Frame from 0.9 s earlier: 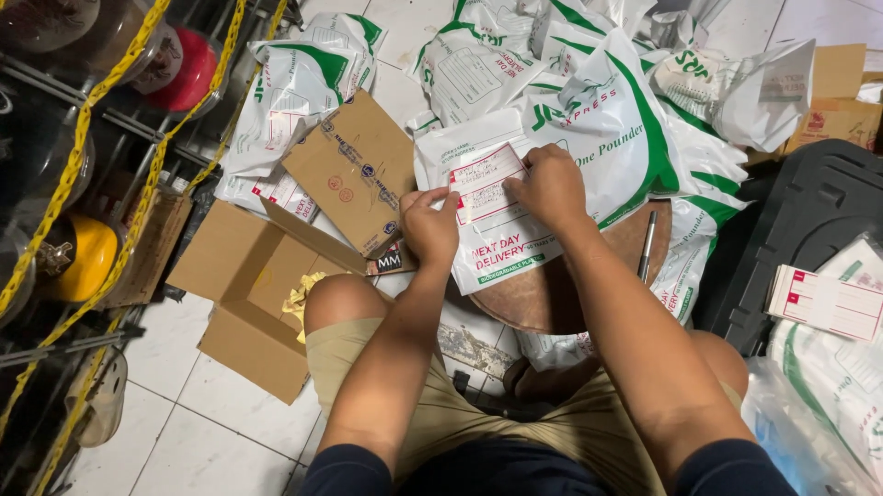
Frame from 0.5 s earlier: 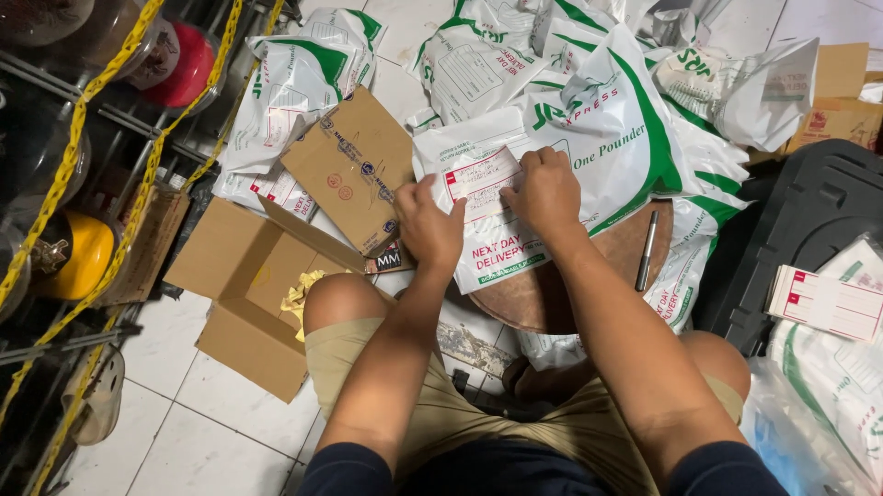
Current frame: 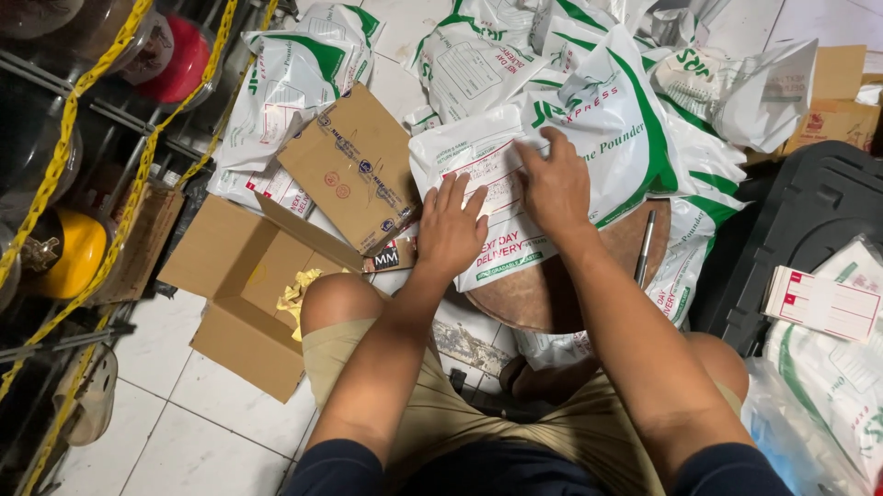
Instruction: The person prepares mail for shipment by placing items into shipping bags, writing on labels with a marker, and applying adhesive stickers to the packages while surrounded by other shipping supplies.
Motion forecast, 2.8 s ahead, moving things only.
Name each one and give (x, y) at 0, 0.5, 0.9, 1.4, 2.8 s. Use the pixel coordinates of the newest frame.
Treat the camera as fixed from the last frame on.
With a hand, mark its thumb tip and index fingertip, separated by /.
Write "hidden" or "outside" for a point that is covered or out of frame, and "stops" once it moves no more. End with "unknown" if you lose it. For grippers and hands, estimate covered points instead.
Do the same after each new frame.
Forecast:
white and green One Pounder shipping bag: (552, 163) (552, 163) (552, 163) (552, 169) (442, 173)
left hand: (484, 217)/(483, 190) (523, 202)/(530, 162) (546, 222)/(548, 175) (458, 211)/(404, 186) (347, 183)/(354, 183)
right hand: (519, 173)/(521, 145) (531, 206)/(529, 196) (530, 257)/(533, 239) (530, 260)/(533, 244) (498, 198)/(503, 169)

